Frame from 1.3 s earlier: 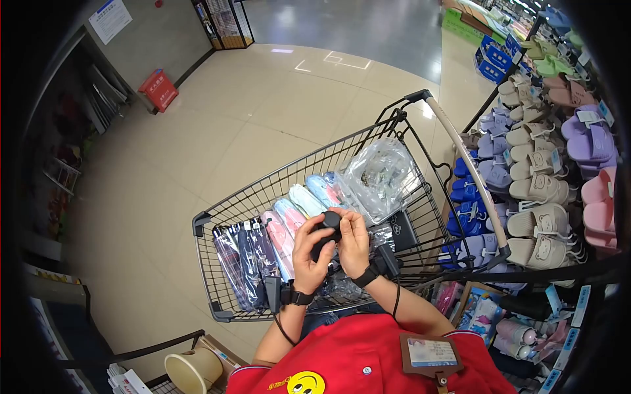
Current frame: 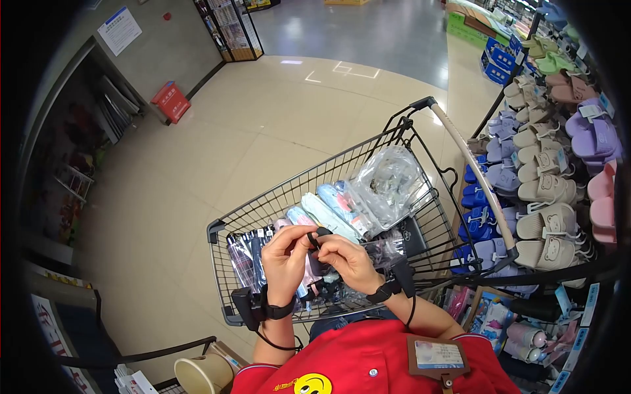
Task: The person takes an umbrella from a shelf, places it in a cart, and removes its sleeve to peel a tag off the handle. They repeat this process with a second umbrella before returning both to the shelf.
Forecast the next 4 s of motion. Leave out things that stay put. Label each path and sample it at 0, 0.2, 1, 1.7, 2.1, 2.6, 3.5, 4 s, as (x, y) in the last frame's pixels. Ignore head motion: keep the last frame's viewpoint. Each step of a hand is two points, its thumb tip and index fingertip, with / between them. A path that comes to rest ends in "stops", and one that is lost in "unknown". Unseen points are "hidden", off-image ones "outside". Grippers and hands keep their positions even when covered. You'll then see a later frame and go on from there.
black folding umbrella: (321, 239) (323, 240) (325, 238) (327, 237) (315, 234) (311, 246) (322, 245) (333, 245)
left hand: (308, 235)/(312, 227) (310, 235)/(313, 228) (320, 240)/(320, 234) (324, 253)/(320, 247) (307, 249)/(306, 245) (303, 258)/(296, 256) (319, 256)/(315, 253) (330, 256)/(326, 254)
right hand: (323, 257)/(322, 253) (324, 257)/(324, 253) (327, 249)/(326, 244) (332, 249)/(329, 246) (327, 253)/(320, 244) (373, 212)/(373, 215) (362, 201)/(360, 200) (357, 201)/(353, 195)

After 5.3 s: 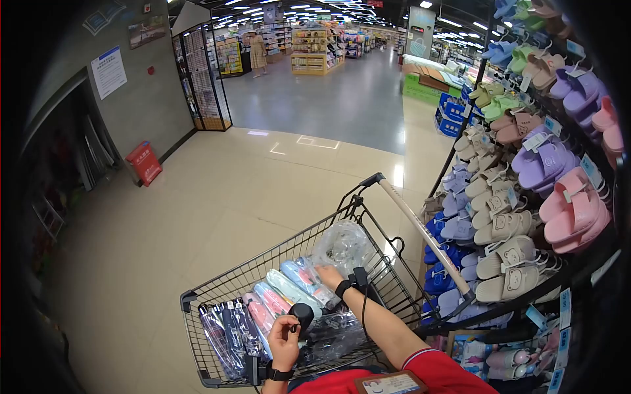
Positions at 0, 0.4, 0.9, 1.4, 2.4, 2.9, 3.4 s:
small white tag: hidden hidden hidden (322, 270) (306, 316) (308, 316) (306, 320)
right hand: (315, 266)/(318, 273) (315, 265)/(317, 272) (306, 269)/(315, 277) (322, 272)/(323, 270) (314, 320)/(308, 312) (316, 319)/(309, 310) (314, 324)/(308, 317)

